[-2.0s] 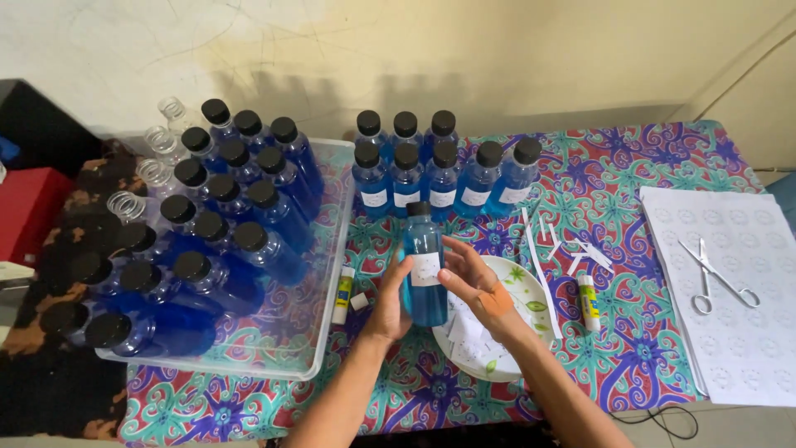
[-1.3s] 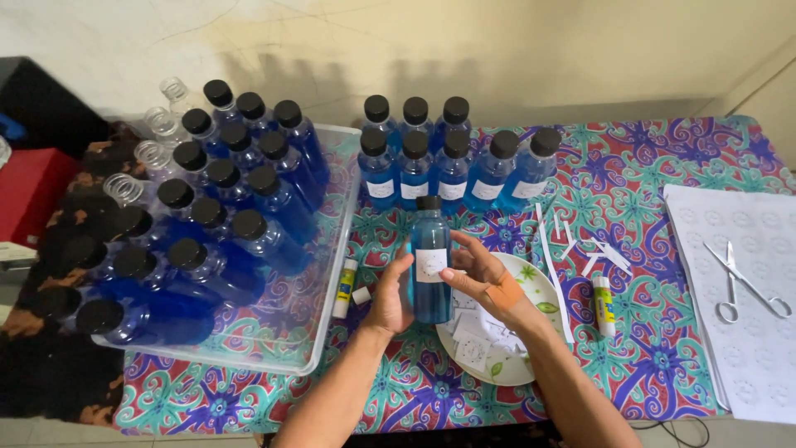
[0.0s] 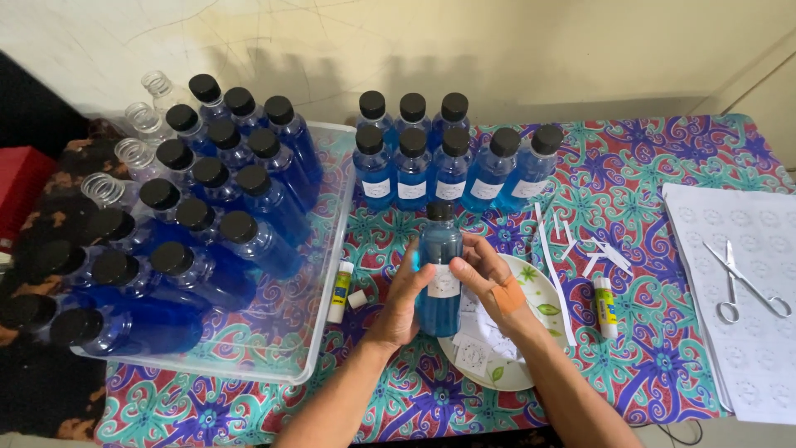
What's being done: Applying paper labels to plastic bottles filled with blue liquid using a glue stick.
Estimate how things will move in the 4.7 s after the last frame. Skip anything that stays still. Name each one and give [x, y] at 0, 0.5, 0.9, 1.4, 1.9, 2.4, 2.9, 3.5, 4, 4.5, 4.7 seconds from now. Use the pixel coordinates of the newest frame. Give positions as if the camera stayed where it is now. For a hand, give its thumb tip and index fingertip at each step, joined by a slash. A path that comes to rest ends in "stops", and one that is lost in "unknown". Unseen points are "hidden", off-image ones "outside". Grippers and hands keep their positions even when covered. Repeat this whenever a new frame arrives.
left hand: [436, 267]/[432, 227] [421, 257]/[425, 230] [417, 254]/[422, 232] [430, 257]/[424, 223] [434, 260]/[426, 223] [426, 262]/[425, 227] [427, 262]/[428, 227] [430, 261]/[427, 227] [436, 263]/[429, 225] [431, 263]/[426, 227] [420, 262]/[420, 229]
right hand: [453, 257]/[445, 232] [449, 262]/[444, 234] [436, 275]/[440, 231] [428, 289]/[438, 231] [425, 296]/[439, 233] [435, 278]/[438, 231] [443, 265]/[438, 234] [441, 268]/[440, 234] [426, 291]/[438, 238] [426, 297]/[437, 238] [426, 298]/[434, 236]

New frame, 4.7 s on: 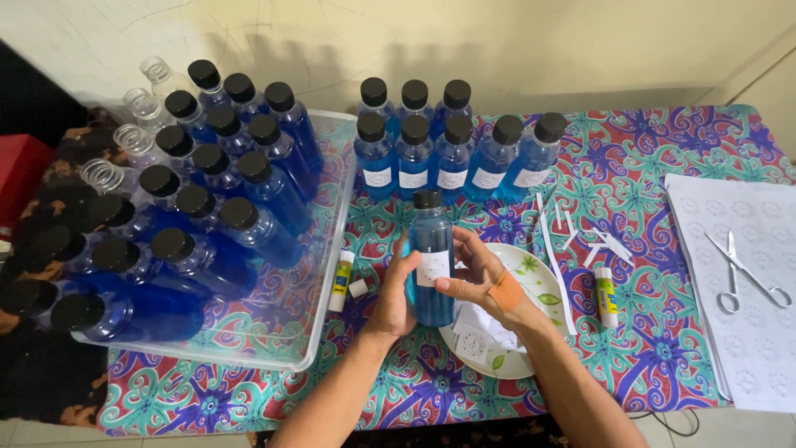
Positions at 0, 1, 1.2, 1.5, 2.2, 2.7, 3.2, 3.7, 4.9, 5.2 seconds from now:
labeled bottle of blue liquid with black cap: [432, 263] [435, 266] [437, 266] [432, 264] [435, 266] [432, 265] [434, 261] [444, 261] [462, 306] [520, 221]
left hand: [421, 252]/[421, 220] [422, 257]/[429, 222] [425, 258]/[430, 222] [420, 254]/[424, 224] [423, 255]/[426, 222] [420, 253]/[425, 223] [430, 252]/[425, 218] [430, 257]/[428, 216] [438, 272]/[481, 254] [389, 244]/[419, 214]
right hand: [427, 288]/[436, 227] [456, 246]/[439, 226] [454, 250]/[441, 229] [435, 271]/[436, 229] [443, 261]/[438, 228] [438, 267]/[437, 228] [426, 280]/[433, 227] [429, 288]/[443, 227] [473, 277]/[475, 253] [547, 213]/[564, 167]

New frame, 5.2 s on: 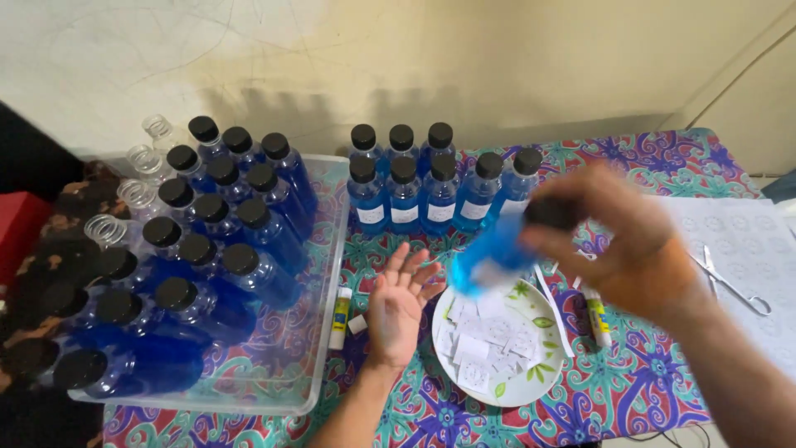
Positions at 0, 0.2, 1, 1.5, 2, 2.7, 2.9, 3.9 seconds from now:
labeled bottle of blue liquid with black cap: [504, 249] [547, 90] [474, 149] [470, 151] [470, 152] [480, 156] stops
left hand: [382, 277]/[410, 246] [383, 275]/[405, 247] [389, 275]/[415, 248] [391, 276]/[416, 249] [390, 275]/[417, 248] [423, 295]/[439, 285] [457, 323]/[474, 318] [265, 255]/[231, 231]
right hand: [526, 241]/[537, 198] [567, 65]/[603, 31] [467, 133]/[478, 118] [470, 142]/[466, 124] [464, 136]/[471, 117] [480, 294]/[473, 283] [493, 286]/[487, 281] [505, 278]/[499, 278]

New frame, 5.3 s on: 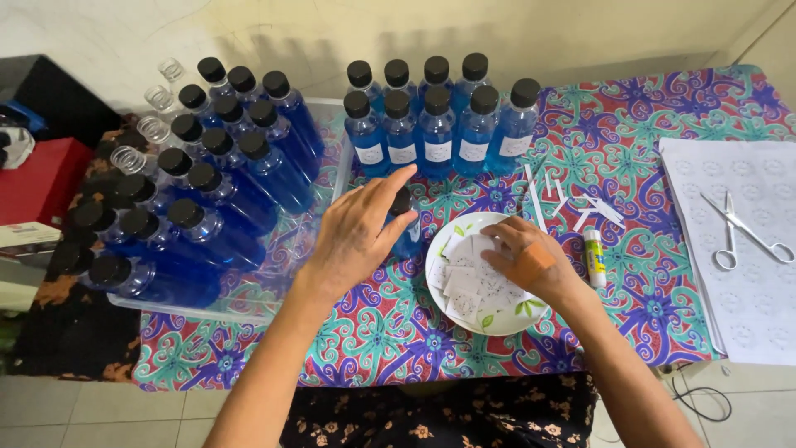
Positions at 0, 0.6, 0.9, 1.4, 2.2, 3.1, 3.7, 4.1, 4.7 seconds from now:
small white paper label: hidden [494, 245] [479, 255] [465, 265] [463, 280] [478, 226] [477, 223] [472, 222] [467, 222]
yellow and white glue stick: [595, 258] [595, 258] [595, 258] [595, 258] [595, 258] [595, 258] [524, 199] [515, 209] [492, 220]
left hand: [417, 212]/[417, 166] [416, 232]/[413, 185] [467, 281]/[457, 225] [464, 278]/[450, 226] [459, 293]/[462, 302] [475, 232]/[493, 232] [470, 223]/[486, 233] [466, 223]/[485, 227] [469, 229]/[484, 223]
right hand: [491, 253]/[486, 233] [493, 254]/[490, 239] [476, 266]/[479, 246] [477, 283]/[478, 253] [477, 275]/[474, 286] [599, 243]/[616, 235] [537, 196]/[543, 178] [519, 209]/[541, 187] [480, 222]/[492, 211]

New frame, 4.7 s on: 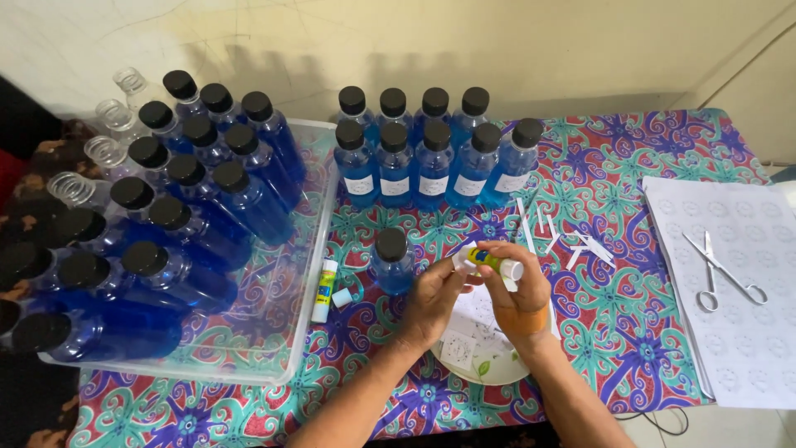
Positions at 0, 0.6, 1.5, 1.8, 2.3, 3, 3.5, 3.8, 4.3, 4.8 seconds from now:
left hand: [465, 268]/[480, 261] [466, 271]/[480, 265] [464, 272]/[477, 264] [468, 270]/[480, 270] [459, 269]/[475, 252] [460, 267]/[475, 250] [457, 264]/[470, 251] [455, 264]/[470, 261] [432, 251]/[473, 248] [427, 246]/[480, 248]
right hand: [478, 264]/[491, 251] [483, 261]/[494, 253] [476, 267]/[488, 258] [477, 264]/[487, 255] [490, 254]/[501, 249] [489, 254]/[500, 248] [484, 261]/[492, 259] [484, 265]/[489, 264] [472, 272]/[478, 269] [474, 269]/[480, 263]

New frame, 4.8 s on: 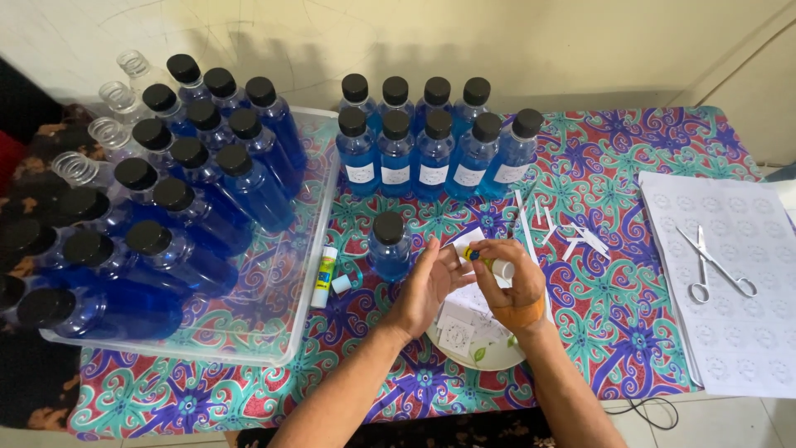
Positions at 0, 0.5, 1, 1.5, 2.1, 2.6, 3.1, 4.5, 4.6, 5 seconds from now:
yellow and white glue stick: [486, 260] [481, 265] [487, 259] [486, 256] [483, 259] [525, 244] [499, 255] [496, 252] [490, 256] [480, 261]
left hand: [428, 237]/[480, 240] [419, 238]/[474, 242] [424, 235]/[479, 243] [434, 242]/[477, 241] [460, 260]/[477, 259] [456, 253]/[471, 252] [457, 250]/[462, 265] [433, 240]/[475, 234] [433, 241]/[476, 234] [426, 238]/[471, 236]
right hand: [474, 259]/[481, 254] [469, 263]/[475, 255] [475, 257]/[482, 251] [472, 255]/[483, 250] [473, 258]/[483, 252] [517, 239]/[524, 236] [487, 248]/[494, 247] [483, 250]/[493, 248] [476, 254]/[485, 250] [466, 262]/[474, 253]

